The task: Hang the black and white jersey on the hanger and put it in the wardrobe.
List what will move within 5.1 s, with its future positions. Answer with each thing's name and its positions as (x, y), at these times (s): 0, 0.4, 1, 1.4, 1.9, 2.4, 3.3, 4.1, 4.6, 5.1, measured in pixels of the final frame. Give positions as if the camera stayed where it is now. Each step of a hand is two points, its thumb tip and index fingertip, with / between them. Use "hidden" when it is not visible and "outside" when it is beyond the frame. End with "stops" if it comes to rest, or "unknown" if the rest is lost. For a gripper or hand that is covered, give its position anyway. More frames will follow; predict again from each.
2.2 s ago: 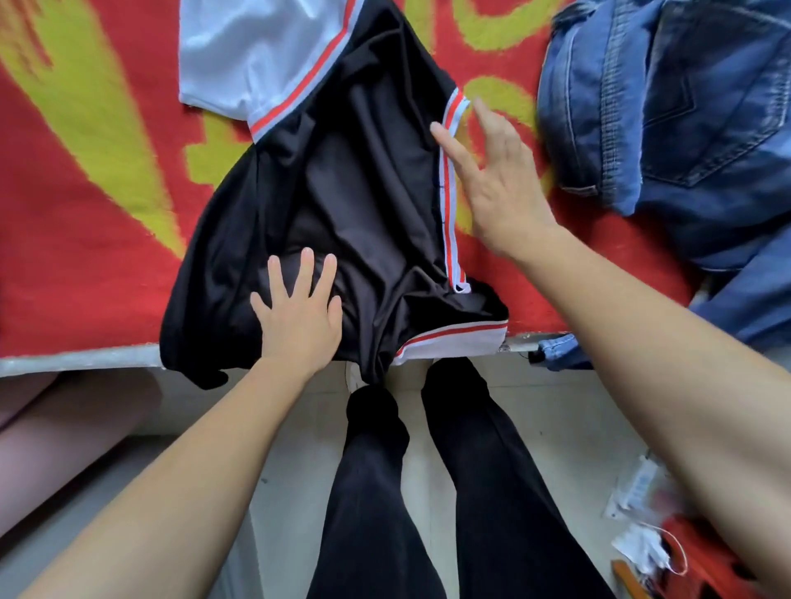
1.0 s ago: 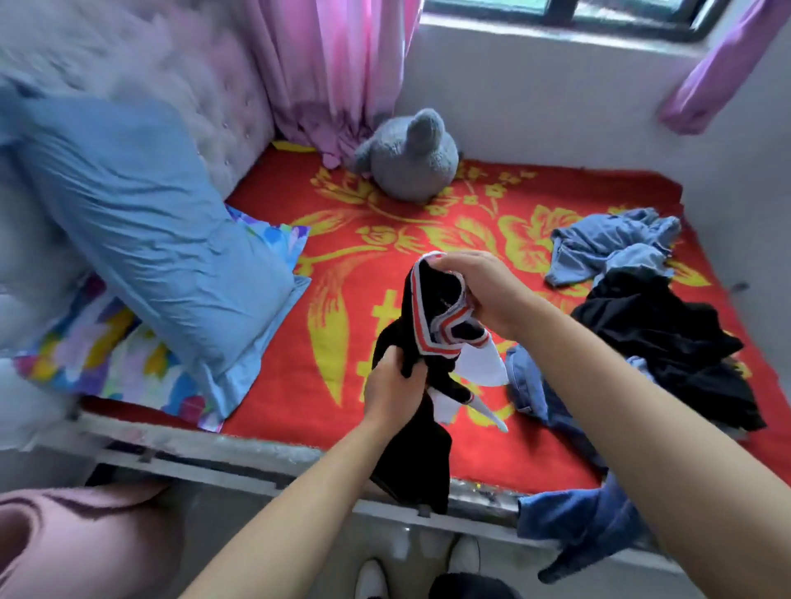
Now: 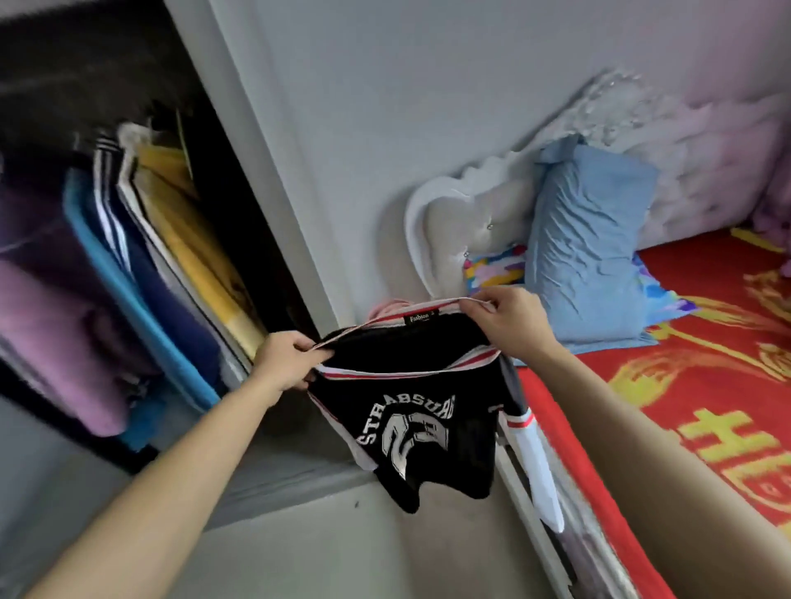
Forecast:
black and white jersey: (426, 414) (199, 488) outside outside outside outside (2, 361) (7, 363) (20, 361) (1, 361)
blue wire hanger: hidden outside outside outside outside outside outside (31, 321) (10, 300) outside
left hand: (330, 353)/(318, 353) (74, 377)/(68, 364) outside outside outside outside (4, 260)/(11, 265) (27, 276)/(36, 280) (6, 261)/outside outside
right hand: (462, 300)/(471, 315) (307, 351)/(297, 334) (80, 362)/(58, 363) (75, 318)/(60, 308) (35, 253)/(45, 243) outside/(13, 181) outside/(28, 265) (49, 303)/(69, 317) (41, 290)/(58, 305) (16, 313)/(28, 304)

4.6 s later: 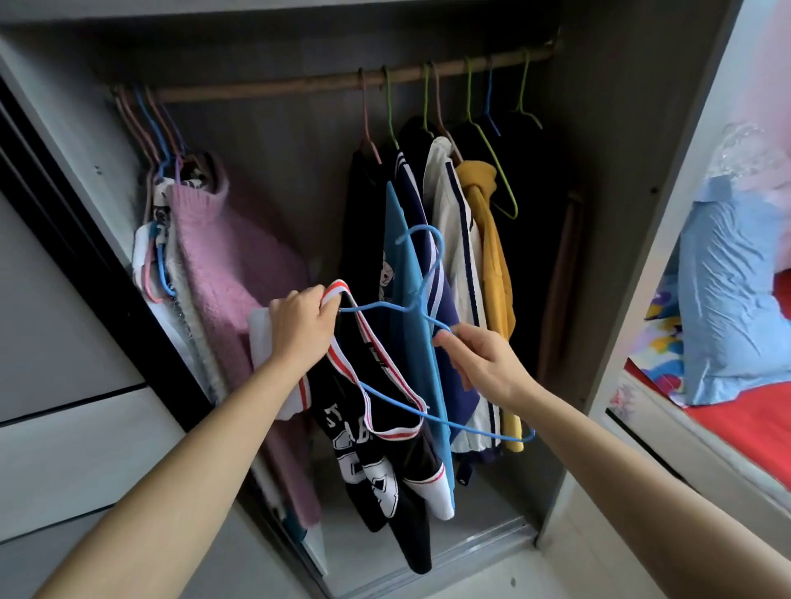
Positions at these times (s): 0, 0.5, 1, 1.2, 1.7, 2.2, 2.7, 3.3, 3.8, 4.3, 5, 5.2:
black and white jersey: (371, 432) (372, 434) (379, 440) (379, 437) (417, 443) (434, 441) (436, 434) (443, 404) (448, 375) (352, 274) (341, 284) (346, 299)
blue wire hanger: (410, 346) (383, 329) (381, 343) (374, 335) (376, 328) (432, 332) (439, 303) (441, 241) (393, 200) (325, 127) (318, 158) (327, 174)
left hand: (332, 294)/(319, 317) (360, 274)/(353, 306) (346, 287)/(352, 315) (337, 284)/(344, 310) (344, 300)/(343, 311) (388, 299)/(376, 326) (371, 286)/(363, 308) (374, 285)/(380, 272) (352, 238)/(358, 232) (275, 146)/(248, 77) (264, 114)/(246, 76) (300, 125)/(291, 100)
right hand: (438, 332)/(438, 352) (422, 365)/(427, 351) (428, 448)/(415, 425) (438, 444)/(441, 442) (503, 370)/(518, 368) (459, 344)/(465, 340) (473, 306)/(476, 303) (487, 237)/(489, 259) (423, 200)/(411, 215) (336, 132)/(332, 144) (345, 177)/(345, 170) (403, 181)/(407, 159)

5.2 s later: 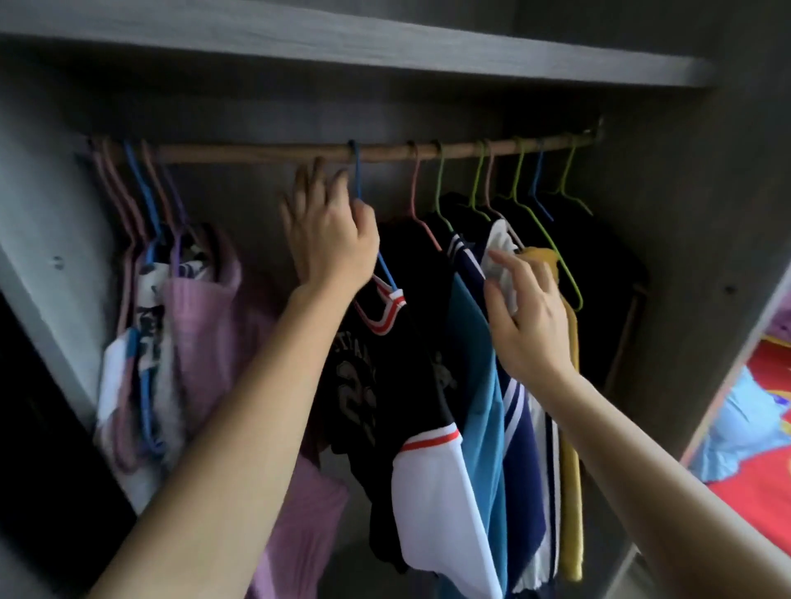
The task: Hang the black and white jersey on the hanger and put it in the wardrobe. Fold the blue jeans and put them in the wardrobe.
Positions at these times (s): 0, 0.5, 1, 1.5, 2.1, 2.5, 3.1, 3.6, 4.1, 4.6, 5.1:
left hand: (356, 203)/(341, 172) (745, 485)/(715, 418) outside outside outside outside outside outside outside outside outside
right hand: (495, 281)/(496, 252) outside unknown

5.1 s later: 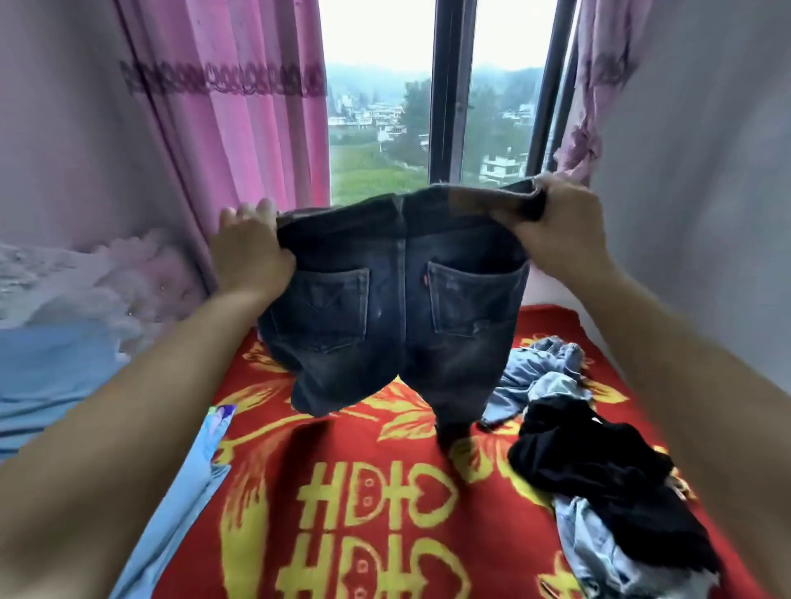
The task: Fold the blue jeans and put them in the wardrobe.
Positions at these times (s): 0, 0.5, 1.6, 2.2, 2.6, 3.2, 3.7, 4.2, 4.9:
dark blue jeans: (395, 315) (395, 537) (404, 223) (391, 495) (394, 539) (391, 575) (398, 590) (398, 584) (404, 597)
left hand: (272, 252)/(266, 225) (307, 547)/(317, 543) (302, 157)/(306, 137) (317, 545)/(330, 537) outside outside outside outside outside
right hand: (493, 208)/(516, 202) (501, 545)/(501, 534) (516, 155)/(520, 137) (492, 554)/(487, 544) outside outside outside outside (500, 557)/(502, 563)

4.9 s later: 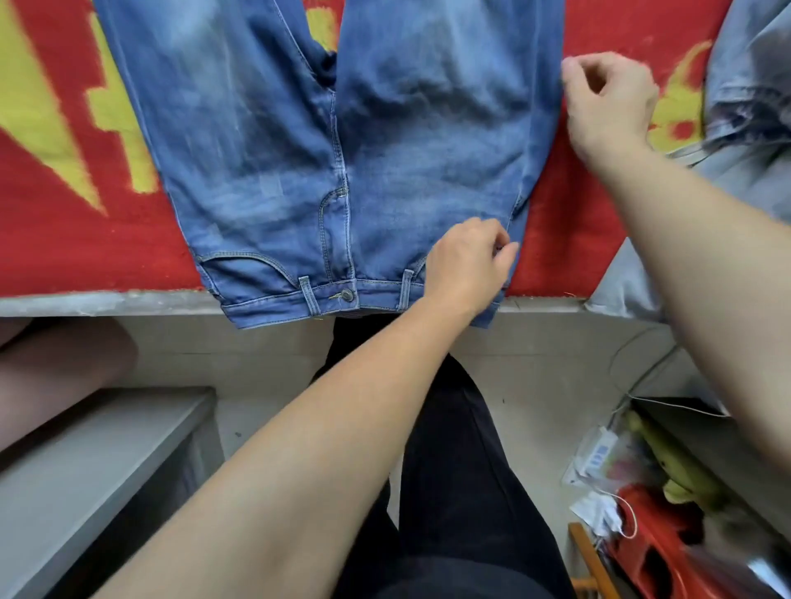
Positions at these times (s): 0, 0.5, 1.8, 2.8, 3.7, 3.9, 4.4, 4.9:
dark blue jeans: (346, 142) (356, 133) (218, 120) (259, 116) (227, 29) (180, 4) (191, 12) outside
left hand: (511, 244)/(495, 244) (501, 274)/(499, 246) (154, 156)/(164, 179) (192, 85)/(176, 70) outside outside outside outside
right hand: (566, 64)/(560, 72) (550, 64)/(554, 68) (232, 44)/(303, 29) (313, 129)/(315, 73) outside outside outside outside

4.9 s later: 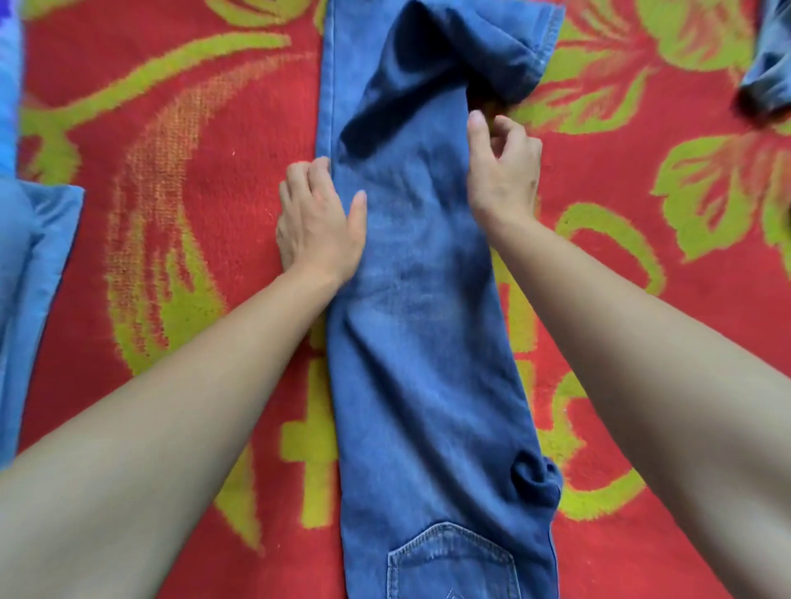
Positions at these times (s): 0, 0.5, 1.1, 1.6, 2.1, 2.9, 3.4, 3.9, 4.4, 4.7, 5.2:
dark blue jeans: (426, 321) (414, 229) (410, 187) (408, 195) (406, 196) (407, 240) (409, 275) (425, 347) (438, 421) (450, 497) outside
left hand: (358, 192)/(321, 161) (358, 101)/(349, 110) (326, 15)/(325, 63) (304, 4)/(318, 48) (304, 31)/(323, 63) (329, 44)/(331, 71) (331, 96)/(307, 109) (366, 369)/(337, 379) (418, 586)/(364, 586) outside outside
right hand: (476, 116)/(483, 129) outside outside outside outside (412, 99)/(421, 58) (413, 169)/(426, 123) (491, 362)/(513, 319) outside outside outside

